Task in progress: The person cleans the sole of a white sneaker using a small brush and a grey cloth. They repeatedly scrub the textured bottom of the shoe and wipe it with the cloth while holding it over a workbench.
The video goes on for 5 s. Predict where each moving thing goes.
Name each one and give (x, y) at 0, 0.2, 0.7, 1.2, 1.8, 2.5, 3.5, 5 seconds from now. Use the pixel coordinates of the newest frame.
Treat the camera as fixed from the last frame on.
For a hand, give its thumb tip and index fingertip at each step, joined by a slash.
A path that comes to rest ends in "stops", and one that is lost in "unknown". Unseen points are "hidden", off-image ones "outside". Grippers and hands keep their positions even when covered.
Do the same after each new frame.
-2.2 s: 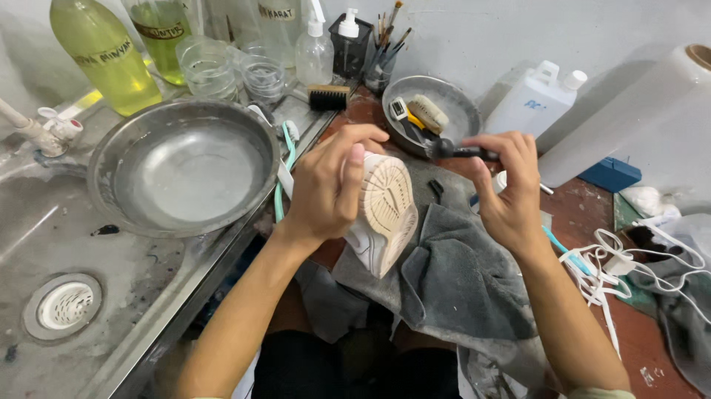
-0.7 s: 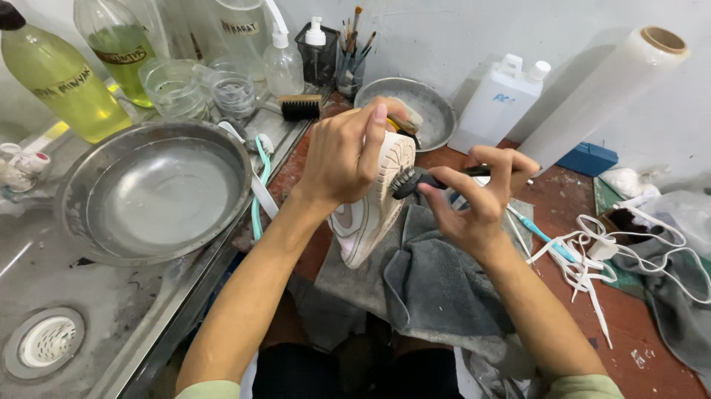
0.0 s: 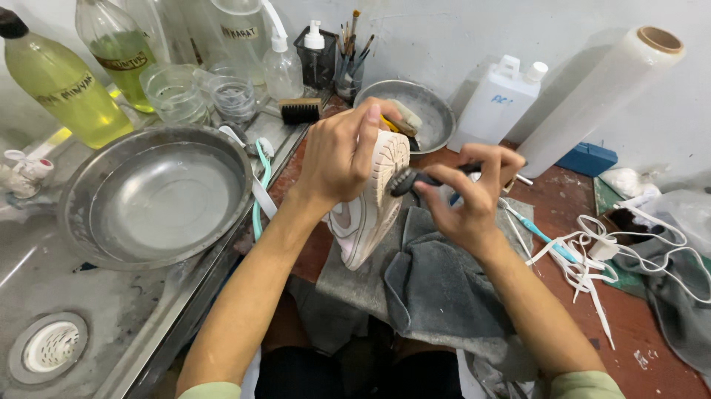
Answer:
black scrubbing brush with curved handle: (447, 175) (446, 171) (482, 156) (481, 162) (466, 164) (467, 147) (455, 141) (453, 138)
left hand: (374, 111)/(401, 121) (372, 112)/(401, 122) (402, 123)/(421, 127) (399, 120)/(416, 124) (385, 113)/(403, 124) (376, 113)/(397, 123) (366, 119)/(388, 122) (363, 122)/(387, 125)
right hand: (416, 183)/(426, 171) (415, 184)/(425, 170) (438, 140)/(464, 172) (440, 150)/(451, 163) (424, 148)/(436, 163) (424, 139)/(434, 157) (428, 121)/(439, 143) (428, 120)/(438, 139)

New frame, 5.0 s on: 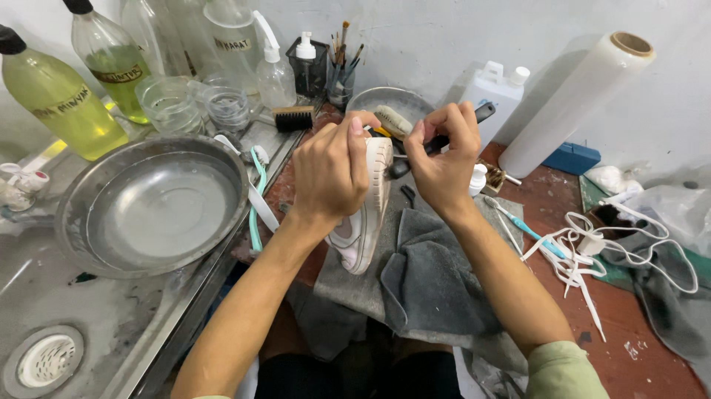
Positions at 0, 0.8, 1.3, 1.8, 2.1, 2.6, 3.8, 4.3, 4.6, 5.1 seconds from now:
white sneaker: (364, 207) (368, 207) (356, 207) (298, 275) (295, 264) (334, 205) (360, 204) (352, 199) stops
black scrubbing brush with curved handle: (442, 140) (447, 140) (423, 149) (236, 171) (227, 159) (423, 158) (442, 156) (427, 172) (428, 167) (419, 175)
left hand: (356, 126)/(378, 129) (361, 125)/(382, 128) (333, 131)/(365, 137) (261, 289)/(308, 247) (257, 260)/(310, 227) (301, 134)/(341, 138) (347, 124)/(375, 134) (331, 119)/(364, 128) (331, 119)/(365, 129) (325, 116)/(357, 127)
right hand: (418, 123)/(427, 141) (420, 130)/(433, 149) (403, 125)/(409, 146) (244, 173)/(237, 172) (224, 154)/(225, 157) (395, 157)/(417, 158) (406, 153)/(427, 171) (393, 167)/(415, 182) (395, 163)/(414, 181) (383, 170)/(403, 189)

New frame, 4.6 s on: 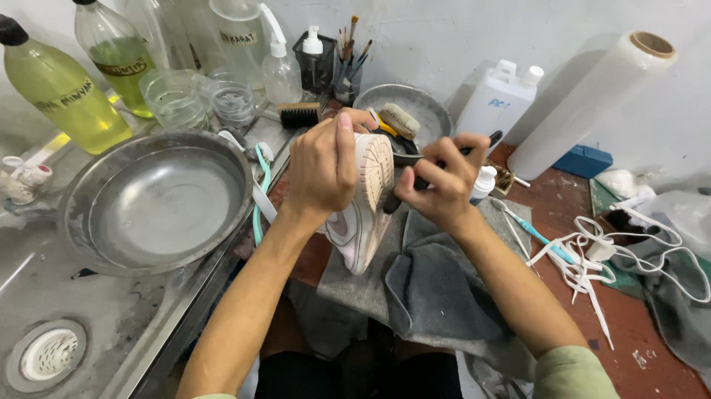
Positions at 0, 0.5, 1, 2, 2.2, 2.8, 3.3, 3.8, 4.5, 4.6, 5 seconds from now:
white sneaker: (362, 202) (360, 200) (360, 202) (359, 201) (361, 206) (361, 207) (363, 208) (391, 189) (361, 200) (366, 210) (365, 211)
black scrubbing brush with curved handle: (441, 171) (432, 178) (421, 198) (434, 165) (439, 160) (504, 233) (508, 238) (513, 249) stops
dark grey cloth: (444, 282) (444, 282) (444, 282) (444, 282) (444, 282) (444, 282) (462, 281) (386, 243) (393, 274) (398, 253) (388, 248)
left hand: (343, 120)/(377, 131) (337, 117)/(370, 128) (334, 117)/(368, 124) (335, 120)/(369, 127) (341, 123)/(372, 129) (330, 134)/(363, 140) (340, 132)/(370, 140) (383, 136)/(403, 141) (341, 128)/(369, 134) (352, 135)/(377, 138) (361, 139)/(384, 139)
right hand: (406, 165)/(426, 184) (394, 172)/(414, 191) (389, 186)/(407, 208) (397, 164)/(412, 189) (403, 159)/(415, 184) (496, 232)/(501, 219) (513, 247)/(510, 241) (406, 196)/(409, 205) (386, 221)/(391, 224) (408, 195)/(412, 190) (391, 191)/(391, 188)

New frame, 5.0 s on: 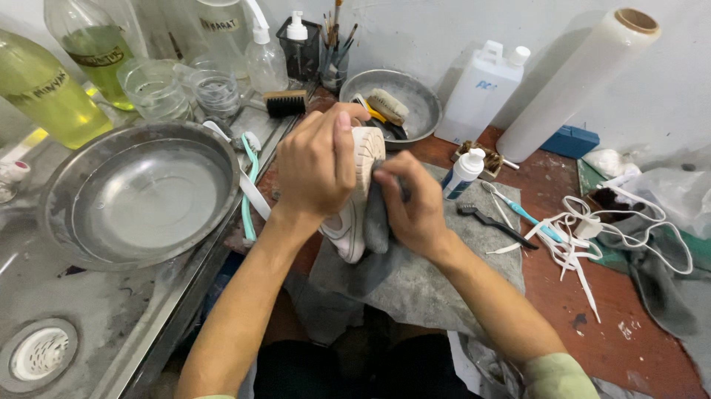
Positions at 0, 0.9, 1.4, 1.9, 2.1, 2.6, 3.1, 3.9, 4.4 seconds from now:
white sneaker: (353, 193) (351, 196) (339, 170) (337, 186) (340, 186) (358, 194) (365, 174) (311, 205) (309, 209)
dark grey cloth: (378, 231) (378, 237) (371, 243) (403, 275) (404, 276) (415, 231) (374, 237) (464, 274) (464, 274)
left hand: (347, 118)/(371, 119) (334, 117)/(363, 122) (308, 113)/(345, 120) (286, 110)/(326, 117) (295, 109)/(332, 117) (336, 119)/(365, 126) (339, 118)/(369, 126) (234, 145)/(296, 151) (229, 156)/(290, 156)
right hand: (380, 173)/(380, 170) (369, 171)/(372, 173) (353, 184)/(359, 185) (406, 238)/(416, 216) (400, 234)/(407, 226) (406, 167)/(413, 156) (384, 182)/(382, 174) (450, 175)/(488, 139) (447, 181)/(463, 149)

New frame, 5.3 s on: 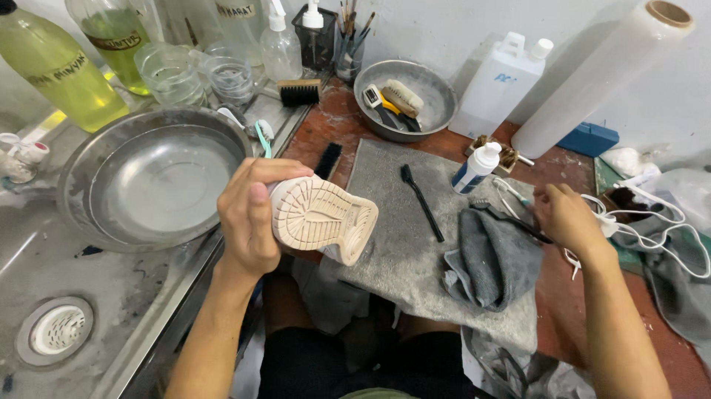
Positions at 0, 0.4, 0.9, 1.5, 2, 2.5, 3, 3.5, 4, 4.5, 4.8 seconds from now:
white sneaker: (322, 217) (307, 247) (296, 280) (273, 246) (342, 191) (360, 187) (363, 178) (364, 183) (364, 178) stops
black scrubbing brush with curved handle: (512, 222) (509, 216) (285, 144) (194, 81) (395, 148) (452, 115) (454, 121) (485, 83) (463, 103) (453, 108) (456, 106)
left hand: (257, 193)/(301, 177) (242, 259)/(282, 220) (248, 343)/(285, 269) (216, 259)/(270, 216) (321, 133)/(329, 151) (358, 122)/(347, 146) (348, 108)/(350, 130) (349, 106)/(356, 127) (351, 92)/(361, 115) (352, 98)/(361, 116) (353, 104)/(362, 120)
right hand: (528, 210)/(533, 200) (516, 224)/(517, 215) (330, 149)/(316, 136) (270, 87)/(248, 75) (406, 142)/(426, 157) (429, 110)/(449, 135) (418, 115)/(436, 140) (431, 83)/(450, 109) (427, 93)/(441, 117) (421, 97)/(430, 123) (421, 97)/(431, 126)

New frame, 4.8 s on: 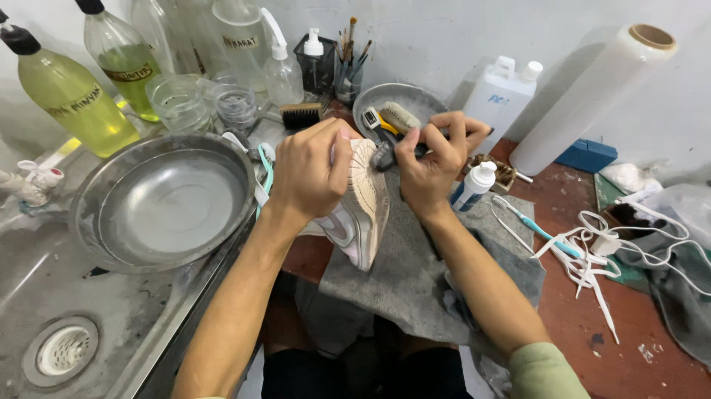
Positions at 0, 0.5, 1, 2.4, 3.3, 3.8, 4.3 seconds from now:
white sneaker: (359, 203) (364, 202) (371, 208) (295, 287) (370, 214) (360, 216) (370, 216)
black scrubbing brush with curved handle: (431, 145) (448, 144) (468, 115) (229, 176) (455, 149) (431, 179) (450, 182)
left hand: (346, 135)/(357, 150) (352, 136)/(362, 151) (369, 136)/(374, 153) (252, 296)/(288, 261) (345, 160)/(363, 168) (332, 160)/(352, 168) (354, 154)/(367, 165)
right hand: (413, 126)/(424, 153) (426, 127)/(435, 155) (423, 108)/(441, 138) (228, 180)/(222, 173) (445, 148)/(437, 142) (405, 184)/(416, 175) (417, 187)/(424, 175)

